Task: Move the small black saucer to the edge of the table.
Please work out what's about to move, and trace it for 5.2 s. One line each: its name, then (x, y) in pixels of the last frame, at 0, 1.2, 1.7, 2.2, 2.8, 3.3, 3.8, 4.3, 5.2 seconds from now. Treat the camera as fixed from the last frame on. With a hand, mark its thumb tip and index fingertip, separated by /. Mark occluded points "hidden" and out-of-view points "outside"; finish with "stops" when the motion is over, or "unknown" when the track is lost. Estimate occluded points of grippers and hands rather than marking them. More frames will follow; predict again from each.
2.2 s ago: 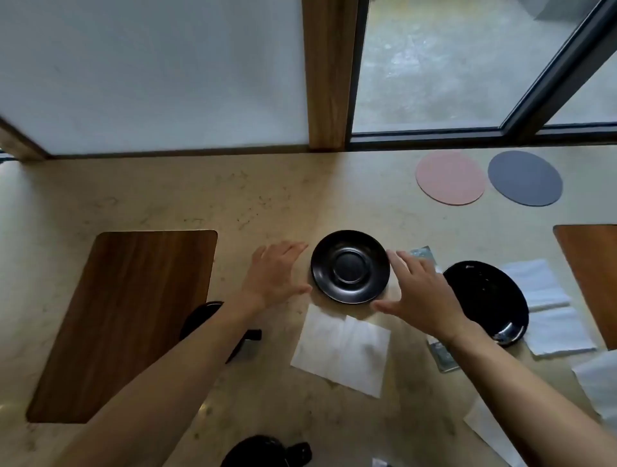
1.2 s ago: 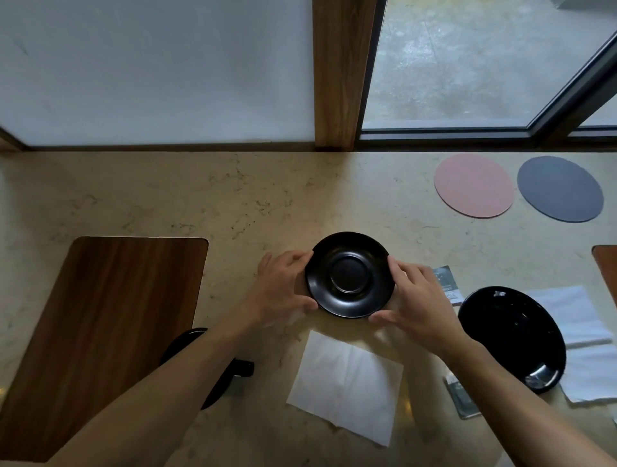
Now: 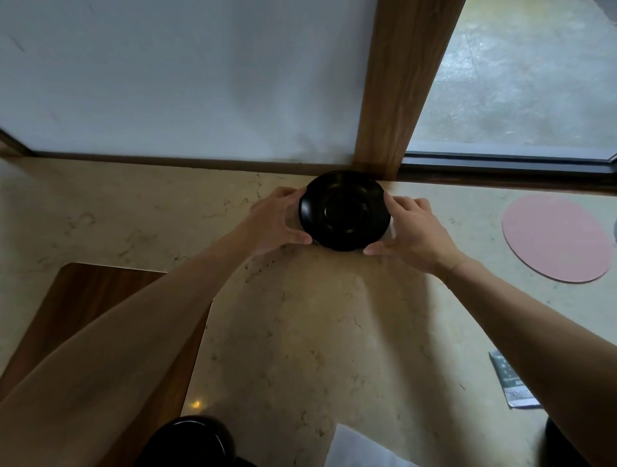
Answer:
glossy black saucer: (559, 449) (559, 449) (559, 449) (559, 449) (598, 457) (604, 462) (578, 415) (510, 338) (451, 242)
left hand: (312, 239)/(308, 185) (397, 349)/(381, 265) outside/(552, 388) outside/(569, 417) outside/(559, 419) outside/(561, 417) (556, 463)/(524, 373) (488, 379)/(455, 305) (413, 271)/(406, 213)
right hand: (362, 244)/(379, 190) (483, 371)/(519, 295) outside outside outside outside outside (560, 404)/(590, 316) (486, 284)/(496, 220)

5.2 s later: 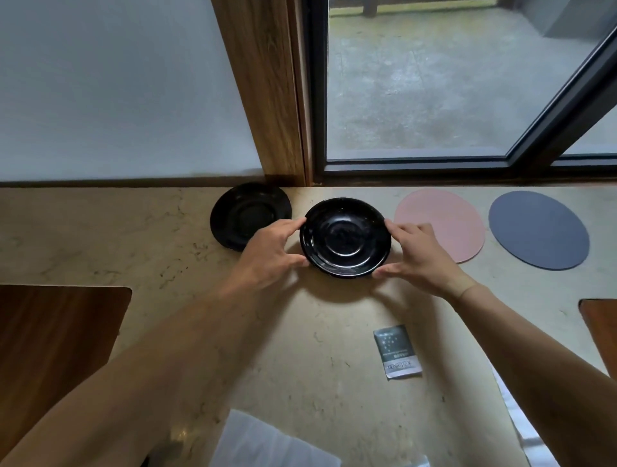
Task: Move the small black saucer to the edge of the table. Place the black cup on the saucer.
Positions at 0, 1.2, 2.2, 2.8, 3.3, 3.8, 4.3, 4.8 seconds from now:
glossy black saucer: (345, 237) (341, 216) stops
black cup: outside outside outside outside outside (87, 457) (93, 454) (107, 424)
left hand: (309, 265)/(302, 214) (308, 241)/(304, 196) (177, 432)/(169, 363) outside outside outside/(29, 434) outside/(32, 432) outside/(55, 399)
right hand: (371, 271)/(377, 214) (367, 248)/(370, 198) (322, 426)/(342, 348) outside outside/(111, 458) outside/(138, 441) outside/(126, 456) (145, 442)/(141, 423)

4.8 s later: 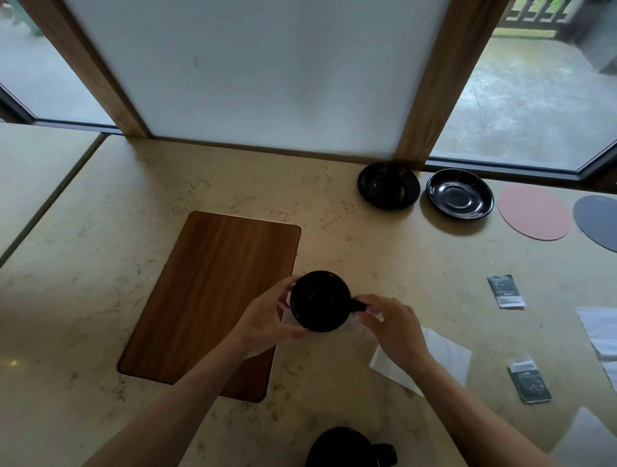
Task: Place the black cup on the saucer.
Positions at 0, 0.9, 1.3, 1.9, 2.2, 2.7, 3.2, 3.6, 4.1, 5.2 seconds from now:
black cup: (320, 301) (377, 207) (387, 177) (391, 175) stops
black cup: (341, 450) (341, 450) (341, 450) (341, 450) (341, 450) (341, 450) (341, 450) (341, 450) (341, 450) outside
left hand: (309, 332)/(303, 275) (367, 228)/(363, 184) (376, 196)/(376, 158) (380, 192)/(380, 160) (384, 192)/(381, 159) (387, 192)/(381, 157) (370, 227)/(358, 185) (354, 327)/(341, 267) outside/(313, 424) outside/(319, 442)
right hand: (357, 311)/(351, 301) (410, 217)/(407, 206) (414, 188)/(414, 178) (417, 184)/(415, 174) (418, 184)/(417, 175) (419, 186)/(421, 171) (425, 227)/(431, 207) (418, 315)/(419, 290) (403, 466)/(394, 432) outside/(376, 449)

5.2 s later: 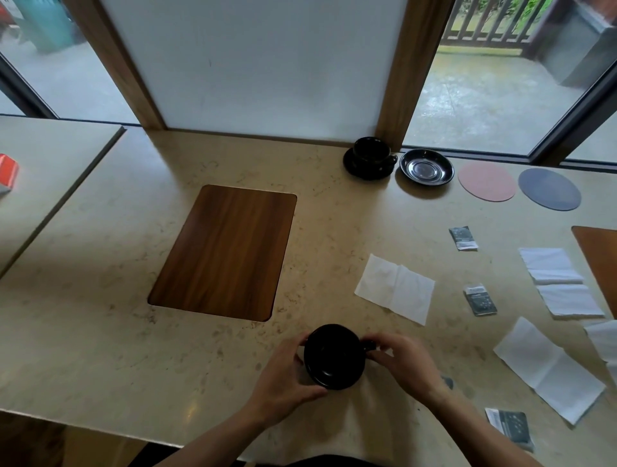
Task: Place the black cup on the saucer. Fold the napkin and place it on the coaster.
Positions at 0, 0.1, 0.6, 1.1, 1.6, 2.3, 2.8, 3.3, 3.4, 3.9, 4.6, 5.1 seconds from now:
black cup: (335, 356) (336, 354) (377, 302) (420, 246) (432, 184) (434, 150) (432, 155) stops
left hand: (332, 392)/(315, 330) (334, 387)/(318, 327) (369, 330)/(358, 276) (409, 265)/(401, 218) (419, 200)/(416, 163) (422, 161)/(422, 133) (421, 165)/(419, 141) (422, 163)/(421, 139) (423, 165)/(421, 138) (426, 163)/(418, 136) (404, 267)/(395, 235) (397, 301)/(384, 277)
right hand: (367, 351)/(358, 339) (369, 347)/(361, 336) (409, 304)/(404, 294) (452, 251)/(450, 243) (459, 192)/(459, 185) (455, 156)/(455, 151) (452, 161)/(452, 156) (452, 162)/(452, 157) (452, 163)/(453, 156) (460, 172)/(465, 159) (458, 282)/(462, 262) (444, 306)/(444, 285)

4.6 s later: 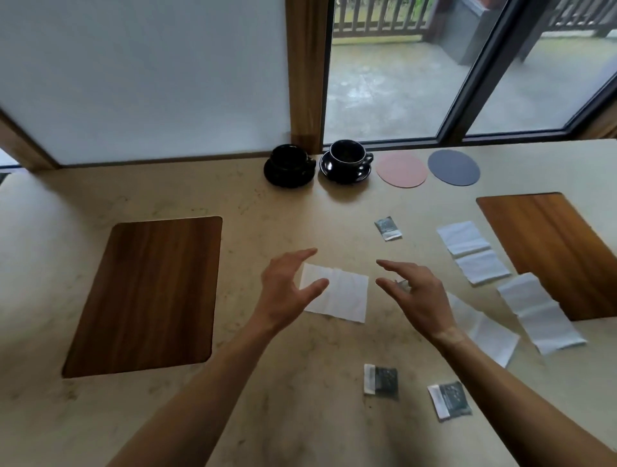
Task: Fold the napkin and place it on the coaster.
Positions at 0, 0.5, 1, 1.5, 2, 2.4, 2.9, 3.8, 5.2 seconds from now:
white paper napkin: (336, 293) (336, 293) (336, 293) (331, 293) (337, 295) (346, 313) (327, 346) (342, 338) (342, 338)
left hand: (326, 278)/(314, 248) (327, 313)/(312, 290) (335, 307)/(320, 296) (331, 300)/(323, 298) (326, 296)/(323, 296) (323, 305)/(320, 305) (308, 328)/(305, 328) (358, 312)/(353, 304) (477, 344)/(457, 332)
right hand: (379, 281)/(380, 260) (370, 306)/(369, 285) (355, 289)/(347, 275) (340, 287)/(327, 271) (345, 288)/(347, 280) (354, 295)/(356, 292) (340, 324)/(342, 323) (402, 307)/(401, 298) (482, 327)/(482, 323)

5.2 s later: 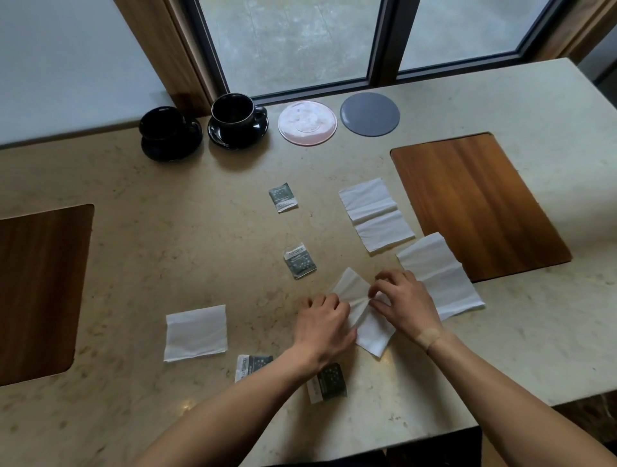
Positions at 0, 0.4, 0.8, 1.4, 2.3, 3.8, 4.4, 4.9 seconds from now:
white paper napkin: (363, 311) (347, 300) (270, 300) (173, 338) (188, 335) (196, 331) stops
left hand: (356, 322)/(342, 310) (332, 309)/(328, 304) (254, 291)/(251, 294) (155, 324)/(154, 326) (167, 325)/(165, 326) (298, 322)/(291, 297) (415, 326)/(405, 300) (421, 286)/(411, 267)
right hand: (370, 301)/(372, 296) (359, 287)/(365, 284) (296, 280)/(303, 277) (201, 321)/(209, 310) (208, 324)/(213, 306) (374, 350)/(394, 325) (492, 350)/(507, 325) (463, 293)/(469, 272)

